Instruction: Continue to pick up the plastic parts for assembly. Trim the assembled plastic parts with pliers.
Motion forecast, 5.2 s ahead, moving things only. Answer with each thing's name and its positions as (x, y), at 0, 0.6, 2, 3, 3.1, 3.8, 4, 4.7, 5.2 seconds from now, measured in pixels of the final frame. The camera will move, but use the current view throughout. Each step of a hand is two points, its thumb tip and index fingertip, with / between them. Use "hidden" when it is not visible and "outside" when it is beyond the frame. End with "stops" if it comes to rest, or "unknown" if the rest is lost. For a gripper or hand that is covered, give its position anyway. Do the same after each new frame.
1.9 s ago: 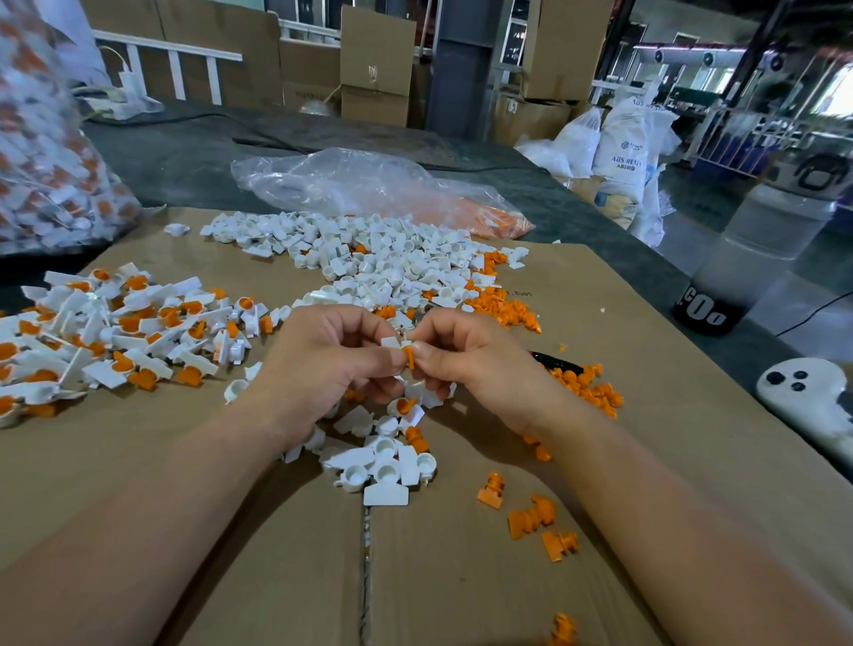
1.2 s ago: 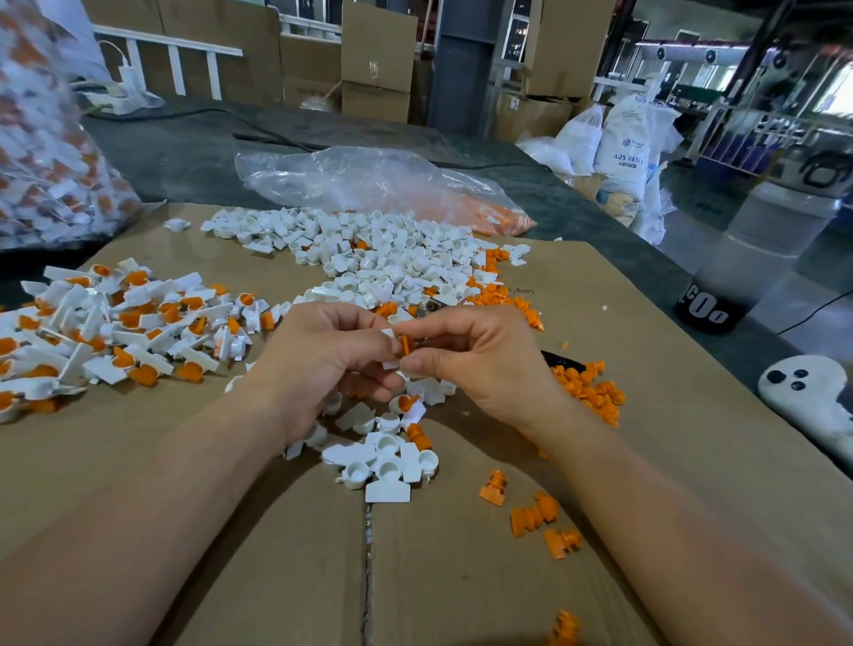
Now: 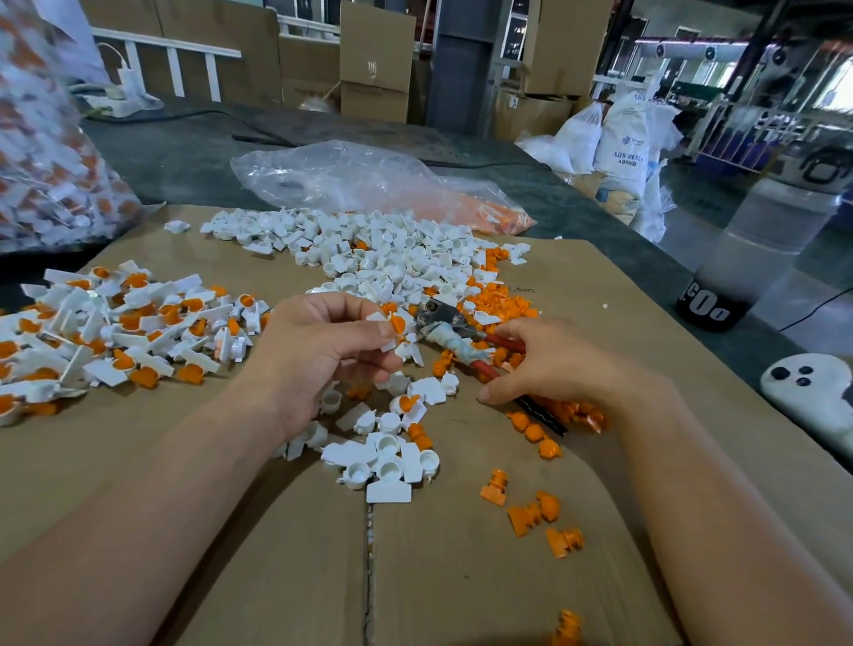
red-handled pliers with taped grip: (469, 344) (476, 290) (415, 293) (405, 306) (405, 305) (400, 310) (401, 310) (452, 290) (477, 315)
white and orange plastic assembly: (389, 324) (376, 310) (347, 264) (340, 277) (340, 279) (338, 283) (338, 283) (278, 262) (173, 275)
left hand: (397, 334)/(392, 330) (382, 316)/(376, 309) (356, 268)/(349, 261) (351, 283)/(349, 281) (351, 285)/(349, 283) (352, 289)/(347, 287) (352, 292)/(347, 287) (282, 258)/(300, 271) (197, 277)/(215, 270)
right hand: (471, 395)/(487, 340) (510, 330)/(500, 308) (420, 333)/(427, 302) (407, 341)/(425, 331) (408, 342)/(429, 335) (411, 346)/(429, 338) (412, 348)/(428, 338) (446, 320)/(465, 299) (462, 347)/(498, 302)

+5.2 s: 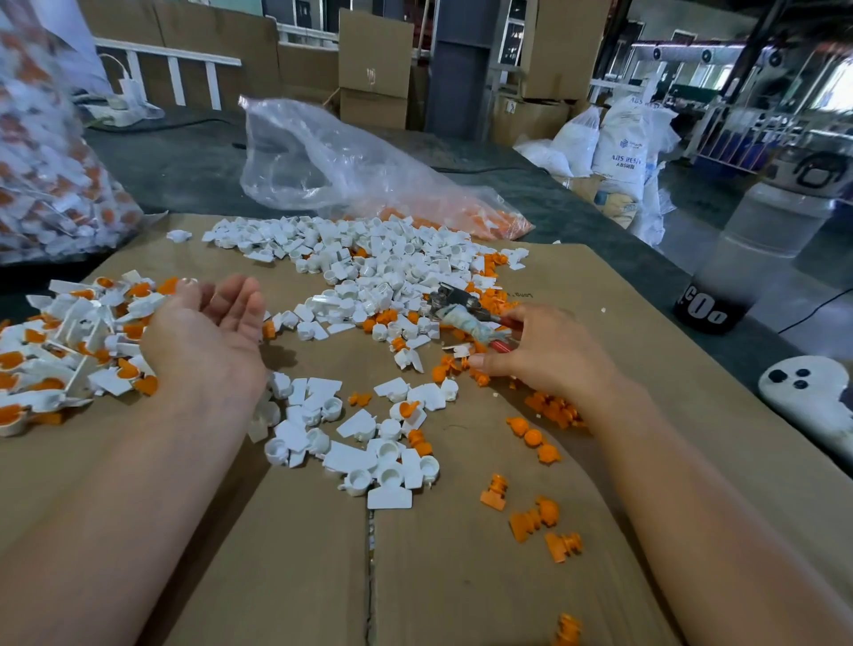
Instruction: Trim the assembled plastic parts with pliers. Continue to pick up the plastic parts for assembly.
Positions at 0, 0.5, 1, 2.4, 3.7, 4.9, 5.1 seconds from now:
red-handled pliers with taped grip: (475, 321) (478, 329) (477, 333) (543, 349) stops
white plastic housing: hidden hidden hidden (369, 308) (397, 332) stops
left hand: (198, 286)/(216, 279) (330, 305)/(339, 287) (377, 345)/(376, 307) (367, 319)/(370, 306) (423, 358)/(414, 315) (416, 354)/(416, 315) (417, 338)/(418, 320)
right hand: (461, 352)/(496, 307) (462, 357)/(496, 316) (461, 360)/(496, 330) (407, 347)/(379, 328) (410, 317)/(421, 317) (406, 340)/(423, 313) (397, 350)/(400, 318)

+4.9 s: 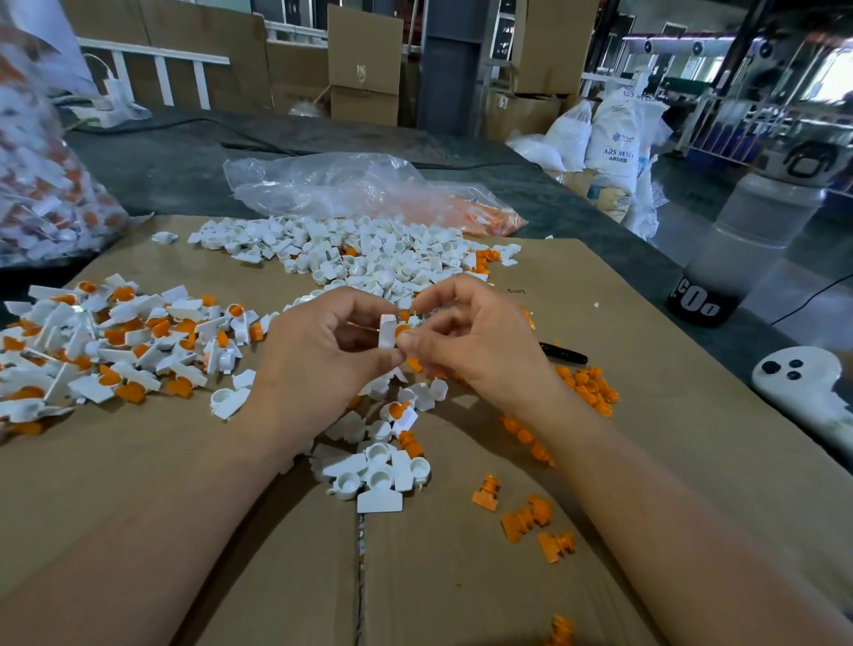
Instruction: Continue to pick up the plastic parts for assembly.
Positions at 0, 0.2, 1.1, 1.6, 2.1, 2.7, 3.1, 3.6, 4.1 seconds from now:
white plastic housing: (388, 330) (385, 330) (372, 320) (373, 321) (374, 325) (380, 324) (381, 327) (381, 332) (368, 325)
orange plastic plug: (403, 332) (399, 336) (386, 326) (386, 325) (388, 329) (393, 332) (396, 336) (396, 341) (384, 332)
left hand: (405, 353)/(404, 313) (406, 336)/(405, 318) (387, 334)/(385, 327) (386, 336)/(383, 332) (387, 341)/(387, 342) (394, 341)/(386, 335) (398, 344)/(390, 340) (396, 346)/(388, 342) (380, 337)/(378, 334)
right hand: (394, 338)/(410, 311) (385, 350)/(387, 317) (379, 352)/(369, 306) (386, 344)/(373, 307) (388, 342)/(371, 307) (383, 354)/(382, 319) (387, 358)/(386, 326) (387, 360)/(386, 328) (412, 311)/(413, 304)

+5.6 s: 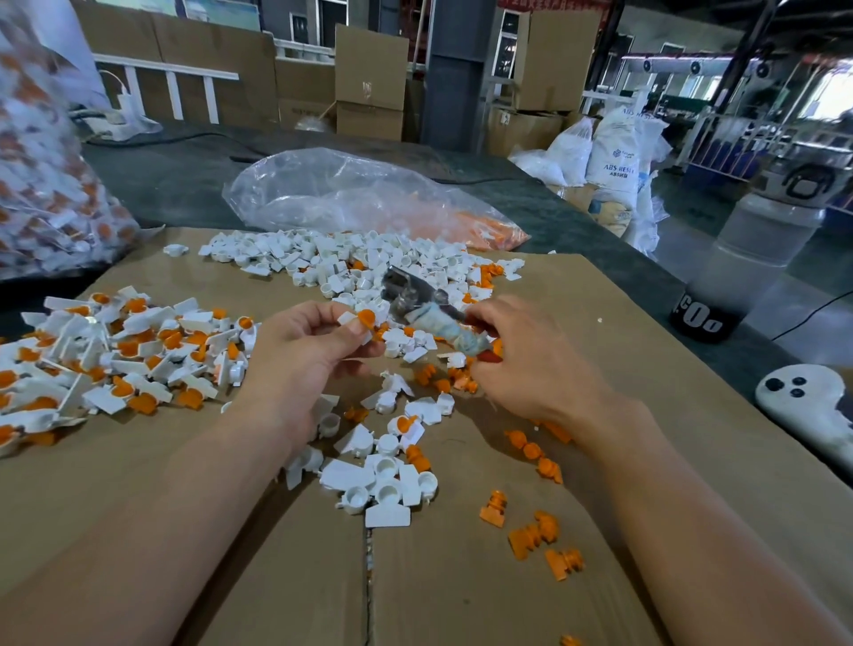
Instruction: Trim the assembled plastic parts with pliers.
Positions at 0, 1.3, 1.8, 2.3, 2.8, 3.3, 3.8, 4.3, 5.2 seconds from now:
red-handled pliers with taped grip: (440, 317) (418, 334) (404, 338) (401, 341) (399, 341) (400, 339) (459, 317) (469, 339) (469, 351)
white plastic housing: (350, 320) (351, 315) (339, 318) (338, 322) (336, 322) (337, 318) (342, 314) (248, 278) hidden
orange plastic plug: (367, 318) (364, 315) (352, 318) (350, 319) (348, 319) (349, 316) (353, 306) (241, 267) hidden
left hand: (368, 320)/(364, 319) (363, 315)/(364, 315) (355, 322)/(357, 318) (356, 326)/(355, 321) (352, 327)/(351, 319) (356, 322)/(352, 318) (353, 318)/(352, 314) (250, 277)/(267, 280) (355, 339)/(358, 300)
right hand: (469, 355)/(454, 314) (443, 377)/(449, 367) (431, 374)/(434, 369) (428, 375)/(433, 370) (421, 374)/(432, 371) (421, 375)/(431, 368) (463, 349)/(475, 313) (452, 366)/(487, 318) (446, 379)/(482, 335)

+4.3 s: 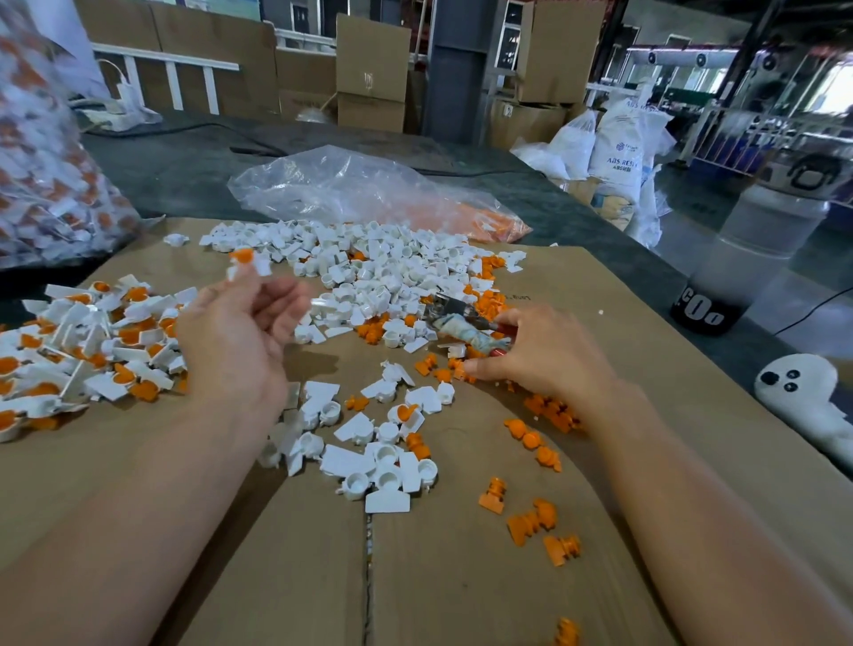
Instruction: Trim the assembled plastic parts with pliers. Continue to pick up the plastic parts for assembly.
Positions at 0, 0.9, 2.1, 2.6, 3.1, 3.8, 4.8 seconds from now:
red-handled pliers with taped grip: (469, 329) (470, 341) (563, 363) stops
white plastic housing: hidden hidden (386, 328) (395, 331) (389, 327) (394, 334) (400, 347)
orange plastic plug: hidden hidden hidden hidden (415, 323) (408, 342) (410, 341)
left hand: (252, 265)/(268, 269) (356, 328)/(359, 290) (369, 325)/(385, 312) (390, 346)/(394, 330) (397, 348)/(406, 315) (398, 334)/(398, 337) (418, 378)/(414, 331)
right hand: (452, 357)/(487, 310) (446, 369)/(482, 327) (431, 357)/(406, 344) (426, 356)/(414, 355) (420, 319)/(424, 324) (408, 334)/(415, 341) (411, 337)/(418, 349)

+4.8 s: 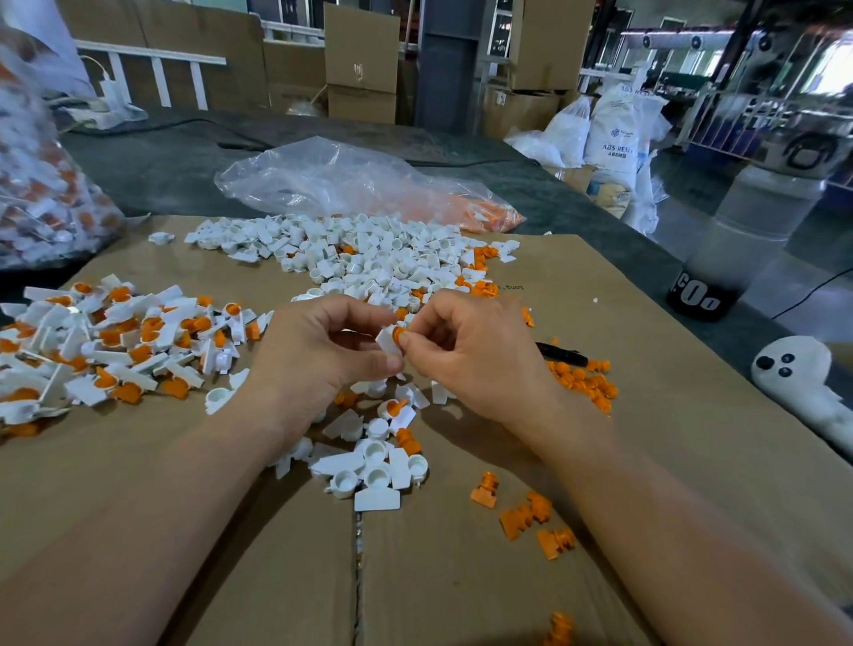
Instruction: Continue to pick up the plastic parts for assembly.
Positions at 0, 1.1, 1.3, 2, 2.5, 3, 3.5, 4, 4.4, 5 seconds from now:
red-handled pliers with taped grip: (553, 352) (553, 352) (553, 352) (553, 352) (553, 352) (553, 352) (553, 352) (553, 352) (553, 352) (463, 330)
white plastic housing: (388, 341) (387, 334) (376, 328) (380, 321) (376, 323) (372, 323) (375, 327) (374, 327) (359, 315) (351, 313)
orange plastic plug: (399, 334) (399, 334) (392, 331) (393, 335) (392, 332) (389, 329) (390, 334) (389, 336) (376, 318) (368, 313)
left hand: (407, 372)/(401, 324) (397, 344)/(411, 312) (386, 332)/(402, 307) (388, 333)/(385, 328) (387, 344)/(384, 341) (386, 339)/(386, 341) (390, 346)/(384, 340) (386, 343)/(383, 341) (376, 326)/(370, 326) (372, 322)/(363, 321)
right hand: (399, 330)/(407, 342) (393, 335)/(404, 349) (376, 339)/(397, 329) (374, 365)/(386, 301) (389, 349)/(379, 324) (387, 348)/(375, 318) (388, 344)/(385, 307) (382, 348)/(380, 308) (470, 309)/(482, 300) (472, 365)/(494, 330)

